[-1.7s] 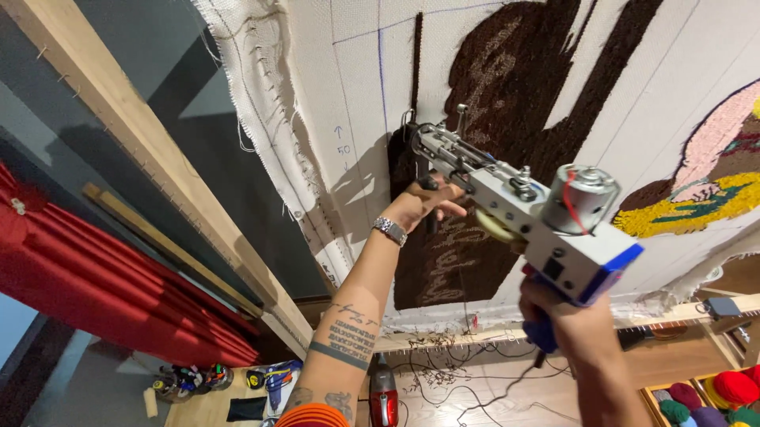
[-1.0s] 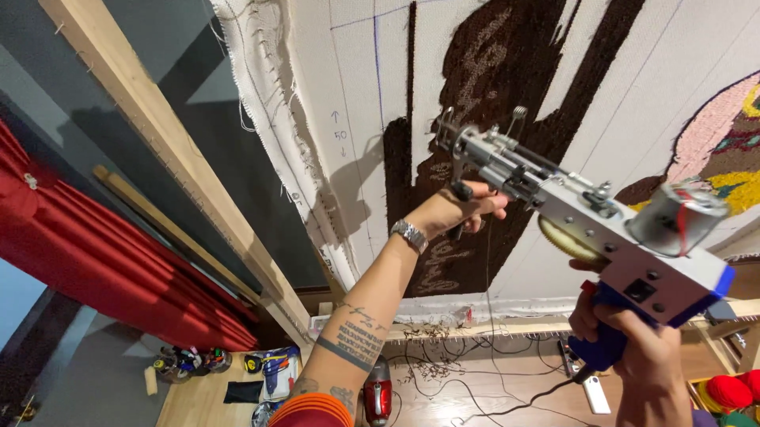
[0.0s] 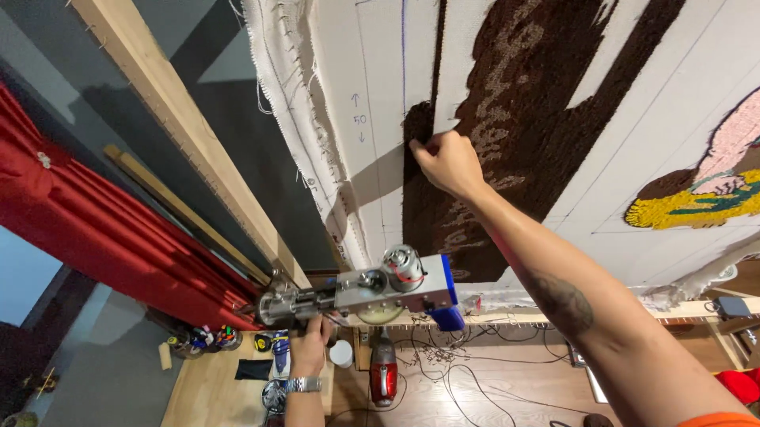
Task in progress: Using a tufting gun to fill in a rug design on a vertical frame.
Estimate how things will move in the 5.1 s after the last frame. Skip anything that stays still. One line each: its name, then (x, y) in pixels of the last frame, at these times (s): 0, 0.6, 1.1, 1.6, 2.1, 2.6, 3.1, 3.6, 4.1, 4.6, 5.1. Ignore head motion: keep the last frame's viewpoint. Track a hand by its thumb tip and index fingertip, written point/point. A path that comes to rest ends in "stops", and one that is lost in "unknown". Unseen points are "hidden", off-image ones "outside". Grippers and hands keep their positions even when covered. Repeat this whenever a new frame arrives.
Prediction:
silver and blue tufting gun: (370, 292) (369, 321) (369, 325) (394, 331) (404, 324) (440, 284) (263, 267) (378, 277) (384, 298) (406, 272) (487, 234)
left hand: (322, 310)/(321, 337) (322, 355)/(323, 347) (323, 359)/(324, 353) (345, 357)/(345, 354) (351, 351)/(355, 365) (384, 289)/(388, 290) (399, 299)/(403, 300) (390, 310)/(392, 312) (355, 293)/(358, 295) (344, 267)/(361, 273) (415, 247)/(420, 248)
right hand: (415, 148)/(435, 168) (433, 164)/(426, 116) (442, 160)/(434, 119) (444, 148)/(440, 107) (445, 163)/(436, 125) (478, 374)/(479, 368) (655, 340)/(667, 355) unknown

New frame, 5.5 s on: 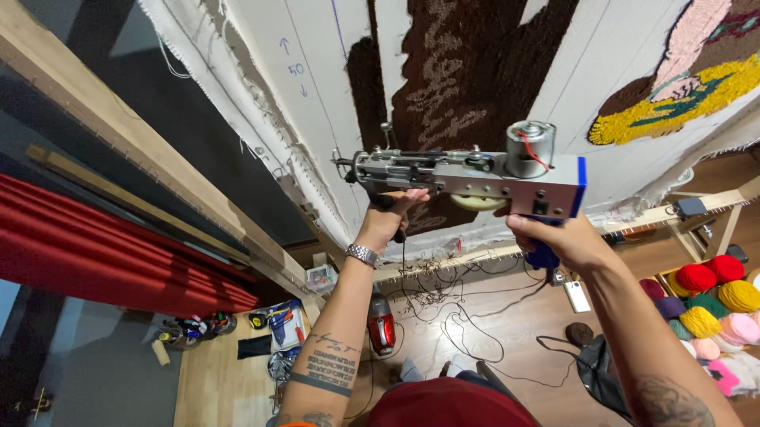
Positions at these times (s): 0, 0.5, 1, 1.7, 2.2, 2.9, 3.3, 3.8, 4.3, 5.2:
silver and blue tufting gun: (489, 185) (511, 178) (521, 172) (501, 158) (481, 148) (450, 150) (444, 145) (453, 141) (453, 126) (537, 142)
left hand: (417, 190)/(423, 195) (425, 177)/(430, 181) (433, 149)/(437, 150) (423, 133)/(429, 139) (420, 123)/(414, 123) (405, 116)/(404, 121) (395, 104)/(376, 112) (399, 94)/(374, 97) (398, 79)/(372, 107) (435, 114)/(448, 121)
right hand: (505, 221)/(519, 238) (516, 233)/(534, 245) (511, 232)/(505, 221) (488, 217)/(483, 206) (464, 211)/(460, 206) (420, 191)/(421, 197) (456, 197)/(442, 174) (424, 193)/(445, 202) (423, 179)/(441, 193) (527, 209)/(526, 184)

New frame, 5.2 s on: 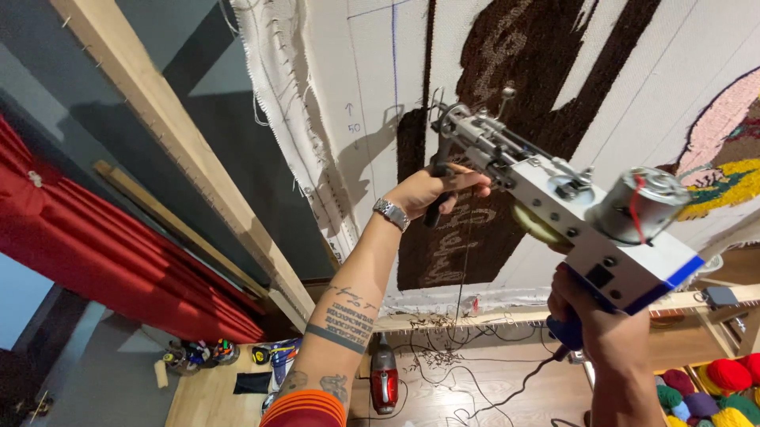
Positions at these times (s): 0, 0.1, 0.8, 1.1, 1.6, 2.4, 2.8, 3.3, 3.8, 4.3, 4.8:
silver and blue tufting gun: (568, 213) (581, 217) (520, 216) (510, 214) (510, 218) (512, 210) (505, 205) (487, 205) (511, 222) (508, 216) (504, 212)
left hand: (477, 179)/(486, 186) (486, 179)/(495, 183) (445, 197)/(449, 205) (436, 196)/(444, 203) (433, 199)/(440, 203) (435, 199)/(437, 208) (435, 196)/(437, 205) (433, 180)/(438, 182) (442, 195)/(447, 196) (438, 191)/(446, 192) (438, 187)/(444, 190)
right hand: (556, 271)/(557, 249) (567, 278)/(571, 255) (510, 267)/(507, 247) (496, 267)/(493, 243) (501, 266)/(505, 250) (505, 260)/(498, 238) (495, 254)/(492, 229) (476, 253)/(489, 256) (500, 275)/(510, 271) (495, 271)/(504, 266) (491, 266)/(500, 262)

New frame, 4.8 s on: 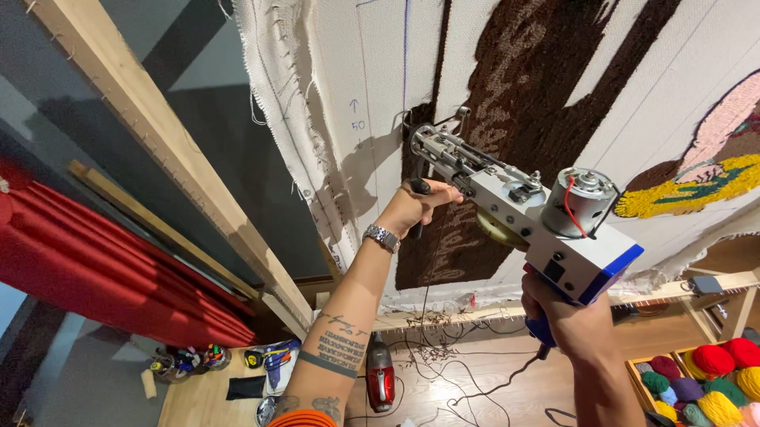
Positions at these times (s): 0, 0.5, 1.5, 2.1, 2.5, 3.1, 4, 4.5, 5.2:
silver and blue tufting gun: (531, 219) (548, 225) (542, 214) (525, 208) (472, 215) (454, 224) (463, 237) (451, 231) (451, 219)
left hand: (455, 192)/(460, 194) (463, 197)/(468, 195) (462, 193)/(466, 192) (451, 186)/(457, 189) (426, 178)/(426, 179) (409, 184)/(398, 186) (405, 187)/(397, 194) (402, 192)/(395, 180) (386, 173)/(400, 181)
right hand: (522, 280)/(530, 275) (542, 278)/(550, 276) (540, 275)/(547, 265) (520, 271)/(526, 271) (457, 279)/(464, 266) (435, 287)/(438, 278) (451, 311)/(458, 310) (447, 310)/(451, 293) (438, 280)/(441, 264)

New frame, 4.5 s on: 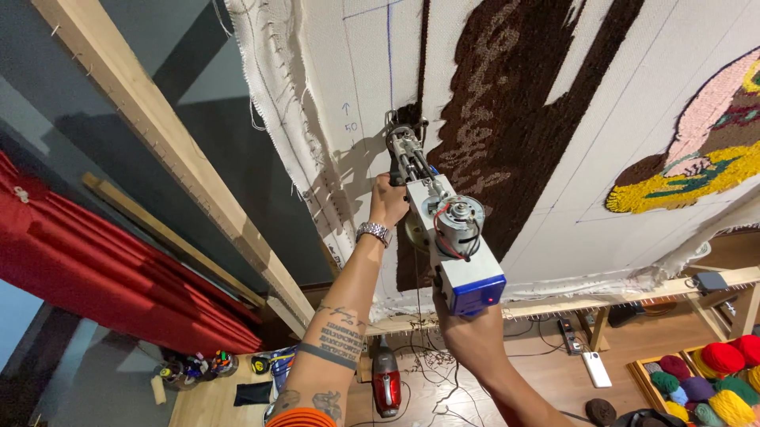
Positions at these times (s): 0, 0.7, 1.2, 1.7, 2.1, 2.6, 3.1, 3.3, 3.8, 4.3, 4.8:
silver and blue tufting gun: (442, 225) (439, 213) (449, 214) (459, 212) (471, 215) (639, 277) (602, 305) (624, 290) (695, 323) (666, 360) (567, 262)
left hand: (398, 193)/(390, 181) (380, 174)/(394, 181) (388, 174)/(410, 179) (413, 183)/(396, 184) (411, 191)/(405, 182) (543, 264)/(531, 270) (527, 320)/(520, 322) (542, 309)/(537, 327) (599, 358)/(582, 365) (548, 383)/(545, 382) (478, 269)/(473, 269)
right hand: (430, 291)/(435, 276) (421, 264)/(425, 250) (423, 263)/(429, 245) (435, 261)/(451, 233) (461, 266)/(475, 236) (647, 333)/(651, 330) (644, 347)/(624, 326) (656, 330)/(654, 327) (723, 384)/(728, 379) (694, 425)/(699, 425) (579, 324)/(595, 338)

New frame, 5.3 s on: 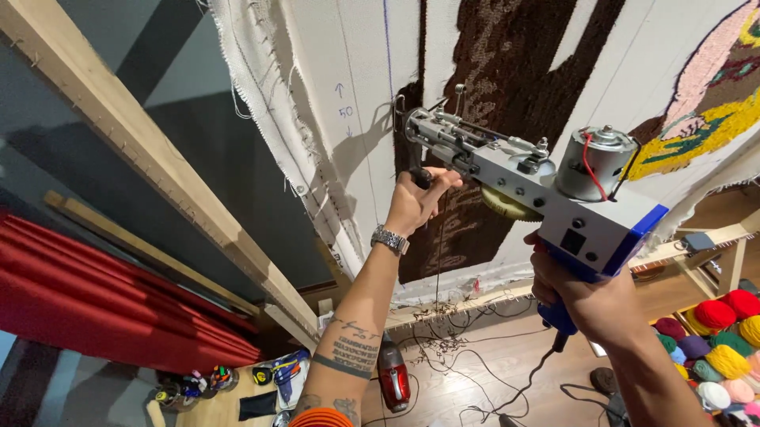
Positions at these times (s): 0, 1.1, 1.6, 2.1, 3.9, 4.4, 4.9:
silver and blue tufting gun: (540, 190) (510, 177) (494, 180) (482, 183) (480, 168) (514, 163) (547, 169)
left hand: (452, 176)/(454, 176) (442, 165)/(438, 165) (430, 161)/(425, 164) (421, 161)/(424, 172) (407, 139)/(412, 138) (413, 141)/(434, 135) (450, 154)/(453, 159)
right hand: (535, 254)/(530, 245) (506, 236)/(512, 256) (479, 242)/(486, 273) (470, 246)/(472, 268) (467, 232)/(473, 229) (499, 229)/(492, 214) (536, 237)/(529, 218)

